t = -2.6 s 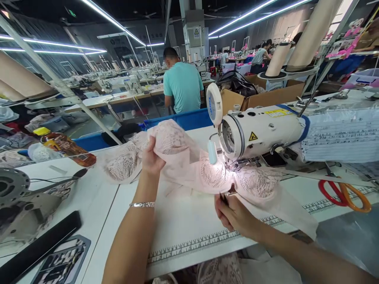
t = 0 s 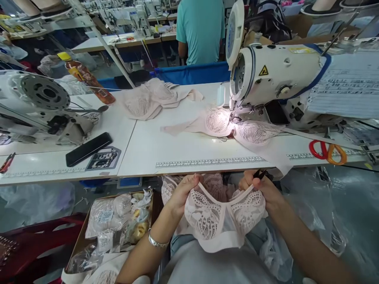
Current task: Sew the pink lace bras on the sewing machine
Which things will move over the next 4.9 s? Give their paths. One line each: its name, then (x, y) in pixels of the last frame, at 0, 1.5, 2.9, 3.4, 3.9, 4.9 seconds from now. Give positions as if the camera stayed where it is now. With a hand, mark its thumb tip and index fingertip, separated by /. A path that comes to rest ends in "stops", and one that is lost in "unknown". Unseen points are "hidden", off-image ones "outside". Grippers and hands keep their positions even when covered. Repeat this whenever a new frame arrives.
pink lace bra: (224, 219) (259, 212) (229, 196) (242, 211) (245, 204) (252, 205)
black thread snips: (260, 174) (286, 208) (276, 185) (256, 197) (274, 190) hidden
left hand: (199, 175)/(193, 189) (244, 206)/(246, 195) (209, 183)/(207, 184) (247, 201)/(238, 206) (245, 193)/(234, 202) (257, 188)/(252, 196)
right hand: (255, 179)/(258, 188) (261, 203)/(270, 216) (259, 180)/(259, 184) (239, 198)/(243, 198) (257, 188)/(258, 193) (274, 180)/(268, 195)

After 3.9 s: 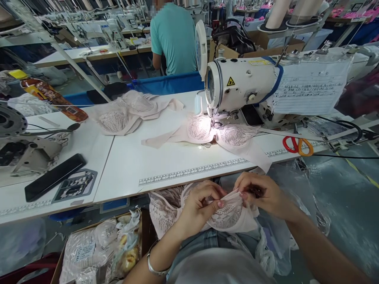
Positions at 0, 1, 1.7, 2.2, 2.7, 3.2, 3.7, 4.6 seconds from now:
pink lace bra: (230, 211) (236, 211) (236, 212) (237, 215) (196, 213) (206, 207) (201, 188) (201, 188)
black thread snips: (255, 192) hidden hidden (282, 232) (253, 196) (227, 192) (229, 128) (226, 137)
left hand: (229, 200)/(220, 211) (240, 193)/(237, 200) (238, 194)/(237, 200) (224, 182)/(230, 178) unknown
right hand: (239, 192)/(241, 197) (253, 182)/(251, 197) (242, 183)/(239, 187) (264, 238)/(279, 235) (236, 204)/(251, 206) (235, 186)/(227, 191) (229, 128)/(226, 125) (227, 135)/(215, 132)

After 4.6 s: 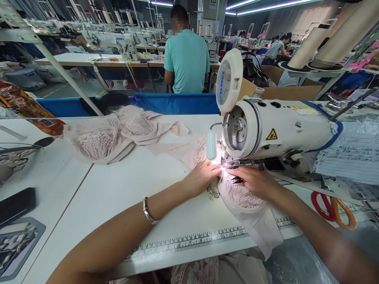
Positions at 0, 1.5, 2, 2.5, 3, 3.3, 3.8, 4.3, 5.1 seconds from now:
pink lace bra: (224, 175) (226, 181) (222, 183) (221, 184) (213, 182) (211, 180) (210, 179) (211, 176) (203, 168)
black thread snips: (238, 181) (237, 181) (235, 182) (243, 183) (239, 187) (242, 189) stops
left hand: (214, 173)/(219, 176) (220, 184)/(225, 173) (209, 172)/(219, 171) (223, 188)/(226, 189) (217, 175)/(220, 178) (217, 176)/(219, 179) (218, 177)/(218, 181) (216, 177)/(221, 178) (222, 184)/(221, 185)
right hand: (240, 178)/(225, 170) (245, 179)/(225, 172) (240, 179)/(225, 172) (244, 179)/(231, 179) (244, 180)/(225, 178) (243, 179)/(225, 179) (241, 179)/(226, 181) (242, 179)/(227, 179) (243, 179)/(230, 181)

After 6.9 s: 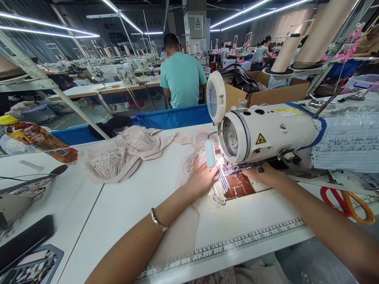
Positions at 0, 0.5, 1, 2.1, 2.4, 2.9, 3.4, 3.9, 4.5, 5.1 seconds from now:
pink lace bra: (194, 167) (193, 167) (207, 204) outside hidden hidden hidden hidden hidden outside
black thread snips: hidden hidden (234, 201) outside outside outside outside outside hidden outside
left hand: (217, 175)/(219, 168) (217, 175)/(220, 170) (193, 202)/(197, 209) outside outside outside outside outside outside outside

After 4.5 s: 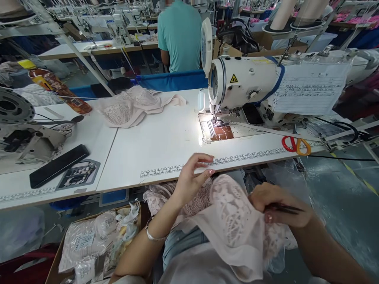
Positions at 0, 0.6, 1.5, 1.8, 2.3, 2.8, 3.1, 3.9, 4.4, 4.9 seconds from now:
pink lace bra: (237, 225) (234, 201) (222, 206) (222, 206) (216, 200) (220, 197) (220, 197) (235, 201) (237, 201) (239, 200)
black thread snips: (284, 209) (252, 210) (260, 205) (243, 212) (265, 192) (256, 182) (275, 180) (261, 194) (262, 187) hidden
left hand: (218, 170)/(213, 165) (230, 200)/(230, 202) (215, 195)/(209, 195) (221, 198)/(220, 199) (199, 186)/(197, 186) (197, 182)/(196, 184) (202, 189)/(200, 189) (232, 194)/(227, 202) (237, 192)/(229, 193) (243, 186)/(240, 194)
right hand: (261, 218)/(268, 225) (233, 202)/(238, 209) (244, 216)/(253, 215) (229, 224)/(244, 215) (246, 188)/(249, 195) (240, 177)/(239, 179) (250, 182)/(255, 188) (242, 188)/(243, 191) (242, 184)/(249, 186) (252, 176)/(252, 187)

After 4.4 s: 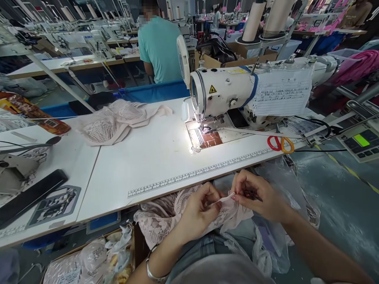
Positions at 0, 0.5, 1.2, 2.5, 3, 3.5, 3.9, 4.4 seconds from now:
pink lace bra: (228, 213) (230, 213) (229, 212) (193, 212) stops
pink lace bra: (114, 121) (114, 121) (114, 121) (114, 121) (116, 121) (118, 121) (169, 172) (196, 161)
black thread snips: (251, 194) hidden hidden hidden (219, 194) (217, 198) hidden hidden
left hand: (228, 203)/(221, 204) (233, 196)/(232, 203) (232, 195)/(231, 202) (167, 215)/(167, 221) unknown
right hand: (232, 194)/(239, 194) (240, 185)/(243, 194) (231, 184)/(233, 185) (212, 200)/(212, 203) (217, 194)/(214, 197) (216, 199)/(213, 202) (201, 178)/(198, 196) (192, 166)/(196, 175)

